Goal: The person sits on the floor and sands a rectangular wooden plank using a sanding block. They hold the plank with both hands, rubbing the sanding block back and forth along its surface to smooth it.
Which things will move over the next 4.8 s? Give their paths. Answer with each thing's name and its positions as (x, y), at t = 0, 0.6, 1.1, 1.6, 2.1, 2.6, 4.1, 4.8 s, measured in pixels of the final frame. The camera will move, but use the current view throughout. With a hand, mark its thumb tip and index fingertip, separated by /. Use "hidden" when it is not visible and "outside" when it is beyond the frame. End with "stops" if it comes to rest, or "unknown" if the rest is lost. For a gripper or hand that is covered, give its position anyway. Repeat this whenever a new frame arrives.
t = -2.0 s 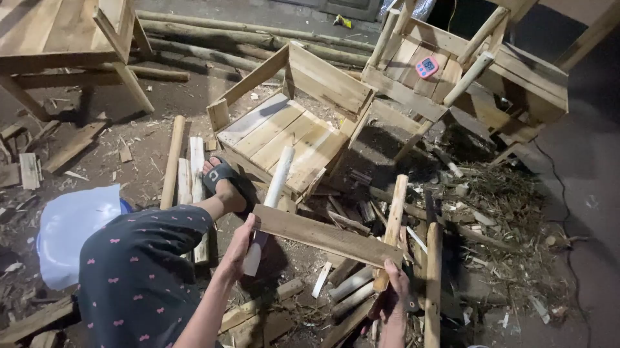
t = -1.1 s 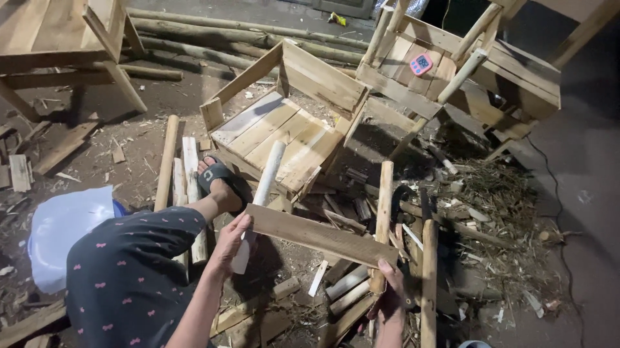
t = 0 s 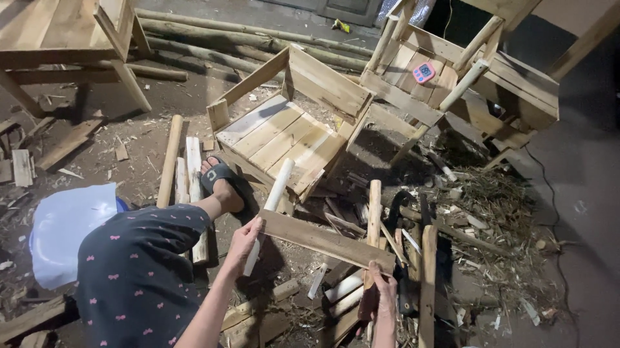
flat rectangular wooden plank: (327, 242) (333, 240) (333, 238) (330, 237) (330, 236) (334, 235) (331, 239) (310, 264)
white round wooden pole: (268, 213) (271, 211) (272, 212) (271, 211) (270, 206) (273, 206) (272, 216) (256, 241)
tan wooden pole: (373, 237) (385, 233) (378, 236) (383, 235) (379, 234) (383, 234) (380, 241) (358, 261)
reddish-brown sandpaper: (368, 304) (372, 305) (367, 301) (370, 304) (372, 307) (374, 308) (366, 307) (342, 316)
left hand: (259, 221)/(263, 217) (260, 221)/(269, 223) (262, 222)/(269, 224) (258, 217)/(268, 218) (256, 217)/(260, 207) (260, 217)/(267, 212) (259, 225)/(268, 231) (246, 259)/(250, 245)
right hand: (377, 265)/(371, 281) (388, 264)/(376, 280) (381, 264)/(373, 281) (385, 264)/(384, 287) (384, 269)/(383, 285) (384, 266)/(380, 281) (382, 268)/(376, 290) (356, 284)/(349, 301)

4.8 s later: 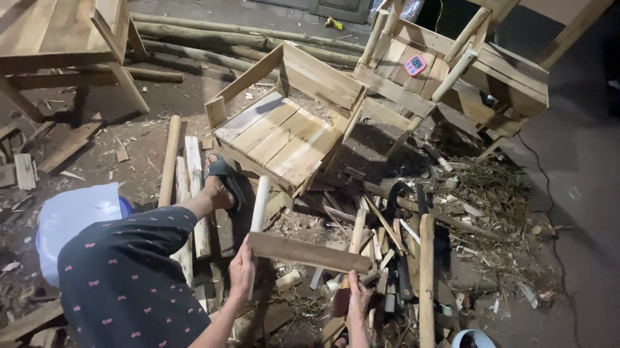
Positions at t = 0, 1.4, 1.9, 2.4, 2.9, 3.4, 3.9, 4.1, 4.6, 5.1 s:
flat rectangular wooden plank: (309, 253) (289, 265) (282, 264) (282, 267) (281, 271) (279, 271) (272, 270) (272, 269) (277, 269) (282, 270)
white round wooden pole: (256, 232) (248, 250) (239, 250) (241, 249) (241, 254) stops
tan wooden pole: (355, 249) (312, 265) (312, 265) (312, 265) (312, 265) (312, 265) (311, 269) (310, 266) (314, 263) (320, 264)
reddish-brown sandpaper: (340, 303) (312, 317) (319, 305) (345, 302) (344, 283) (329, 303) (311, 327) (303, 329) (301, 320) (307, 320)
short pale round stick: (346, 273) (346, 273) (346, 273) (363, 262) (364, 274) (396, 336) hidden hidden hidden hidden
short pale round stick: (347, 285) (347, 285) (347, 285) (373, 260) (373, 278) hidden hidden hidden hidden hidden
dark brown wooden slat: (338, 258) (338, 258) (338, 258) (338, 258) (365, 253) (368, 305) stops
left hand: (247, 249)/(251, 237) (240, 265)/(229, 254) (246, 278)/(252, 249) (251, 280)/(253, 252) (250, 280)/(252, 256) (251, 280)/(252, 255) (230, 274)/(212, 255) (230, 274)/(218, 256) (235, 272)/(224, 259) (235, 270)/(228, 257)
right hand: (353, 272)/(347, 289) (320, 294)/(327, 280) (338, 286)/(335, 283) (353, 277)/(335, 253) (350, 278)/(349, 277) (413, 316)/(414, 320) (313, 307)/(323, 303) (304, 308)/(315, 307) (309, 303)/(327, 289) (313, 302)/(324, 291)

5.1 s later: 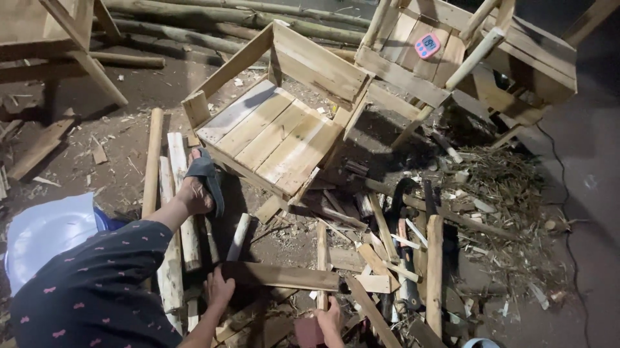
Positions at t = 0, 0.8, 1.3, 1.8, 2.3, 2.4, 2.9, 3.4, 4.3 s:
flat rectangular wooden plank: (281, 276) (288, 281) (299, 280) (293, 287) (299, 275) (302, 275) (302, 274) (306, 269) (288, 265)
white round wooden pole: (232, 261) (235, 266) (246, 271) (241, 273) (243, 265) (245, 266) stops
tan wooden pole: (322, 271) (320, 276) (328, 277) (314, 284) (317, 268) (321, 270) (321, 267) (327, 265) (319, 265)
reddish-brown sandpaper: (309, 332) (311, 316) (324, 313) (324, 320) (313, 337) (311, 337) (309, 334) (314, 327) (311, 342)
left hand: (230, 279)/(221, 264) (238, 275)/(229, 272) (248, 273)/(246, 267) (240, 285)/(223, 270) (236, 304)/(231, 285) (231, 302)/(230, 287) (250, 299)/(244, 283) (247, 299)/(244, 284) (245, 295)/(230, 269)
right hand: (315, 312)/(326, 299) (318, 294)/(320, 298) (335, 294)/(336, 292) (337, 303)/(351, 302) (316, 310)/(326, 312) (317, 308)/(323, 313) (314, 308)/(320, 314) (324, 305)/(325, 308) (302, 312)/(318, 305)

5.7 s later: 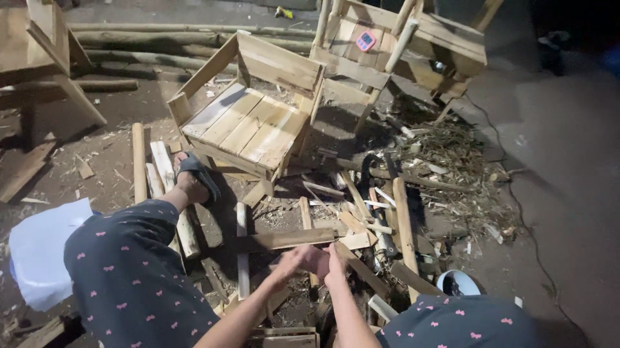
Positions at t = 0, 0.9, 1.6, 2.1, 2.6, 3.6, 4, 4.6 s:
flat rectangular wooden plank: (281, 240) (281, 240) (281, 240) (281, 240) (281, 240) (291, 239) (293, 234) (290, 238)
tan wooden pole: (309, 240) (309, 240) (309, 240) (309, 240) (311, 241) (333, 241) (329, 236) (329, 243)
reddish-brown sandpaper: (314, 260) (288, 335) outside (288, 264) (281, 177) stops
left hand: (307, 247)/(313, 249) (292, 267)/(296, 259) (297, 278)/(302, 273) (245, 260)/(229, 263) (247, 273)/(232, 253) (239, 252)/(242, 253) (241, 246)/(242, 241) (238, 252)/(239, 257)
right hand: (334, 244)/(325, 250) (320, 273)/(316, 261) (304, 290)/(306, 281) (323, 274)/(323, 274) (310, 277)/(325, 264) (330, 274)/(330, 277) (340, 249)/(343, 243) (324, 283)/(328, 281)

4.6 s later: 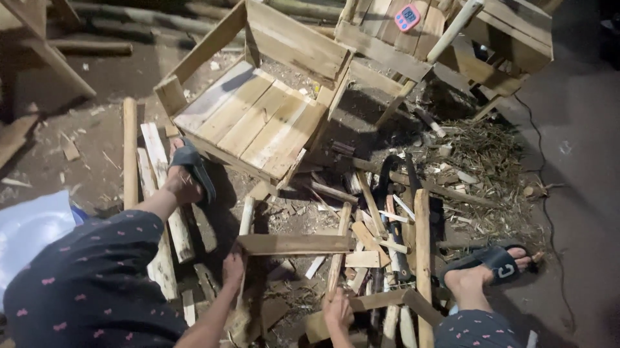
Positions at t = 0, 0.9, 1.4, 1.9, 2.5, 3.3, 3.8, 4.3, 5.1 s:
flat rectangular wooden plank: (295, 245) (295, 248) (295, 248) (291, 256) (293, 253) (295, 256) stops
tan wooden pole: (338, 251) (324, 247) (323, 246) (320, 247) (323, 245) (335, 245) (337, 245) (341, 246) (333, 248)
left hand: (237, 252)/(238, 256) (237, 253)/(237, 241) (237, 265)/(235, 254) (234, 279)/(230, 252) (236, 276)/(231, 251) (234, 277)/(232, 252) (233, 278)/(230, 253) (234, 275)/(233, 258) (233, 265)/(228, 258)
right hand: (329, 295)/(335, 292) (331, 269)/(352, 254) (337, 261)/(349, 253) (319, 274)/(346, 261) (322, 281)/(328, 287) (326, 285)/(327, 287) (332, 277)/(349, 264) (338, 297)/(339, 274) (333, 277)/(344, 265)

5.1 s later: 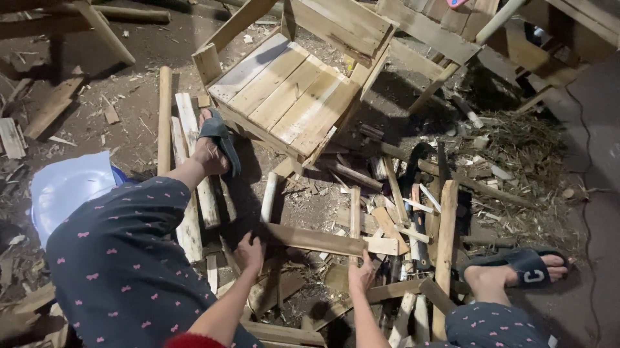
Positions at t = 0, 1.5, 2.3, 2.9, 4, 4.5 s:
left hand: (256, 239)/(251, 232) (262, 242)/(256, 229) (250, 247)/(250, 245) (260, 249)/(255, 230) (261, 251)/(257, 253) (262, 253)/(250, 244)
right hand: (353, 260)/(365, 250) (348, 268)/(359, 261) (350, 274)/(360, 271) (360, 263)/(368, 245) (355, 271)/(356, 275) (354, 265)/(363, 267)

